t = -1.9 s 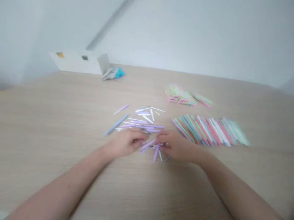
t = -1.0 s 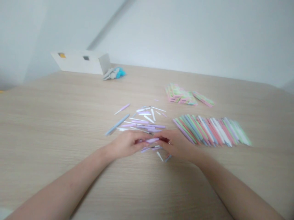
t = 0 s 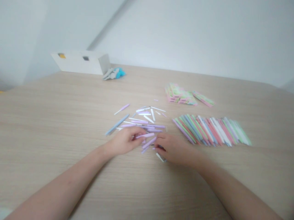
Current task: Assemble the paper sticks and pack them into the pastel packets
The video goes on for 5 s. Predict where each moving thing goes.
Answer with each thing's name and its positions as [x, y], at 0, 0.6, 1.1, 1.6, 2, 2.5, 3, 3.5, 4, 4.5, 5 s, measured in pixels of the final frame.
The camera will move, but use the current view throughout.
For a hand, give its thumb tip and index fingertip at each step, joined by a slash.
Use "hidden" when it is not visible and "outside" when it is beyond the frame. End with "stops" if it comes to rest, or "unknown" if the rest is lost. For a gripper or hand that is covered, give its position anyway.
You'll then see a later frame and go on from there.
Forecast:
short purple pen barrel: [146, 136] [146, 134] [143, 136] [144, 143] [140, 134] [140, 135] [140, 136] [140, 137] [140, 139] [138, 132] [137, 132]
short white tube: [160, 157] [160, 157] [157, 155] [153, 147] [150, 140] [151, 140] [151, 140] [150, 139] [151, 141] [148, 134] [148, 134]
left hand: [144, 138]/[147, 139] [144, 138]/[145, 138] [141, 140]/[144, 139] [150, 148]/[150, 149] [147, 137]/[144, 143] [147, 138]/[143, 144] [147, 139]/[147, 144] [147, 140]/[150, 142] [147, 141]/[148, 144] [144, 135]/[144, 139] [143, 134]/[144, 137]
right hand: [158, 148]/[157, 150] [164, 147]/[159, 147] [161, 155]/[165, 161] [155, 148]/[155, 150] [157, 145]/[153, 145] [156, 146]/[153, 146] [155, 146]/[154, 147] [157, 143]/[156, 149] [158, 146]/[157, 149] [161, 140]/[159, 142] [169, 129]/[165, 130]

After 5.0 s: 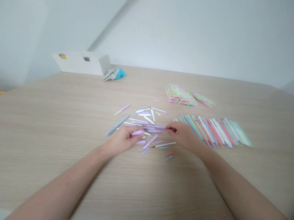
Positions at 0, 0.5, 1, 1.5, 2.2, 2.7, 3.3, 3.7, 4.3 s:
left hand: [143, 135]/[144, 138] [143, 137]/[143, 140] [144, 138]/[145, 140] [145, 137]/[146, 140] [145, 136]/[146, 139] [147, 139]/[151, 142] [142, 138]/[145, 138] [143, 138]/[144, 134] [137, 133]/[141, 131]
right hand: [169, 129]/[165, 131] [167, 131]/[165, 128] [169, 132]/[169, 134] [158, 137]/[158, 137] [156, 139]/[153, 139] [154, 142]/[149, 146] [162, 134]/[161, 136] [161, 142]/[159, 144] [160, 138]/[160, 139]

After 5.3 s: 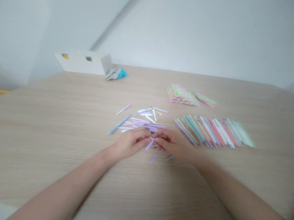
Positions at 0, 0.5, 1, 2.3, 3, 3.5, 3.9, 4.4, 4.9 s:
small purple pen plunger: [153, 158] [153, 158] [153, 158] [153, 158] [189, 184] [176, 169] [163, 149] [162, 144] hidden
thin lilac pen insert: [152, 139] [151, 134] [151, 134] [153, 139] [151, 133] [148, 131] [149, 131] [149, 132] [151, 138]
left hand: [150, 140]/[154, 140] [147, 134]/[148, 136] [147, 134]/[148, 137] [150, 141]/[153, 141] [147, 136]/[149, 136] [146, 133]/[147, 134] [146, 132]/[146, 133] [147, 134]/[148, 133] [151, 139]/[153, 140]
right hand: [157, 140]/[154, 142] [160, 140]/[156, 140] [159, 140]/[155, 139] [157, 144]/[154, 145] [197, 188]/[185, 184] [178, 171]/[178, 172] [165, 149]/[163, 150] [166, 143]/[163, 143] [154, 139]/[150, 139]

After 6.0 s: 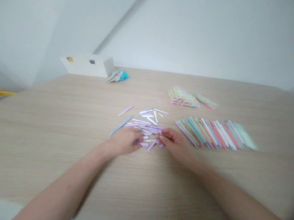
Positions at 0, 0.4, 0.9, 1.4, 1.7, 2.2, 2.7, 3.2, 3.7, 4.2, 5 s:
short purple pen barrel: [143, 144] [147, 140] [148, 137] [150, 138] [151, 139] [157, 138] [157, 138] [155, 138] [154, 138] [150, 131] [146, 124]
left hand: [140, 144]/[140, 144] [144, 142]/[142, 142] [147, 140]/[151, 139] [149, 141]/[153, 140] [150, 145]/[158, 140] [149, 146]/[160, 137] [149, 148]/[156, 142] [152, 144]/[157, 144] [152, 144]/[156, 145] [148, 136]/[152, 135] [145, 126]/[149, 126]
right hand: [159, 137]/[159, 135] [161, 137]/[159, 129] [164, 131]/[166, 132] [162, 134]/[164, 134] [162, 133]/[164, 134] [168, 130]/[169, 129] [167, 131]/[167, 130] [161, 134]/[159, 132] [161, 135]/[157, 133] [167, 129]/[164, 129] [162, 140]/[158, 142]

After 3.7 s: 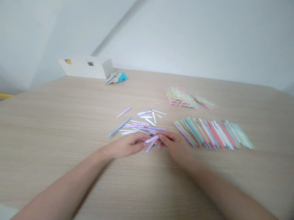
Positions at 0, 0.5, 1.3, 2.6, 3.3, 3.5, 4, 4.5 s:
short purple pen barrel: [153, 139] [148, 132] [144, 125] [147, 130] [148, 133] stops
white ink refill: hidden hidden hidden [166, 134] [165, 127] [163, 129] [159, 131] [158, 132]
left hand: [150, 145]/[154, 146] [146, 137]/[151, 136] [143, 128]/[147, 127] [145, 133]/[149, 132] [145, 136]/[149, 136] stops
right hand: [159, 135]/[155, 134] [165, 129]/[162, 130] [160, 140]/[157, 143] [168, 127]/[167, 120] [173, 125]/[175, 122] [170, 126]/[171, 125] [166, 129]/[162, 130] [165, 131]/[162, 128]

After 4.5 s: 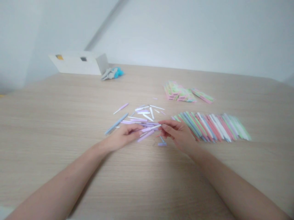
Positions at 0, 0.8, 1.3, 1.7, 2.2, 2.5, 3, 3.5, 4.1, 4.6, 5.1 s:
short purple pen barrel: [147, 130] [145, 126] [145, 126] [144, 127] [144, 127] [144, 132] [144, 131] [132, 111] [128, 108] [131, 109] [137, 119]
white ink refill: [156, 127] [155, 122] [155, 123] [154, 123] [154, 125] [154, 131] [154, 131] [142, 107] [137, 103] [139, 105] [147, 115]
tapered purple pen barrel: hidden hidden hidden hidden hidden hidden hidden hidden hidden [136, 122] [161, 123]
left hand: [142, 133]/[147, 132] [142, 129]/[147, 128] [142, 129]/[147, 128] [142, 129]/[147, 127] [141, 131]/[145, 129] [143, 136]/[148, 133] [143, 134]/[145, 132] [130, 114]/[130, 113] [127, 111]/[127, 109] [129, 112]/[129, 111] [136, 121]/[137, 120]
right hand: [163, 126]/[159, 124] [157, 146]/[154, 147] [155, 139]/[151, 140] [169, 125]/[163, 124] [163, 128]/[161, 122] [159, 132]/[157, 132] [159, 130]/[157, 130] [150, 120]/[146, 120] [133, 123]/[133, 123] [134, 122]/[135, 122] [158, 127]/[159, 123]

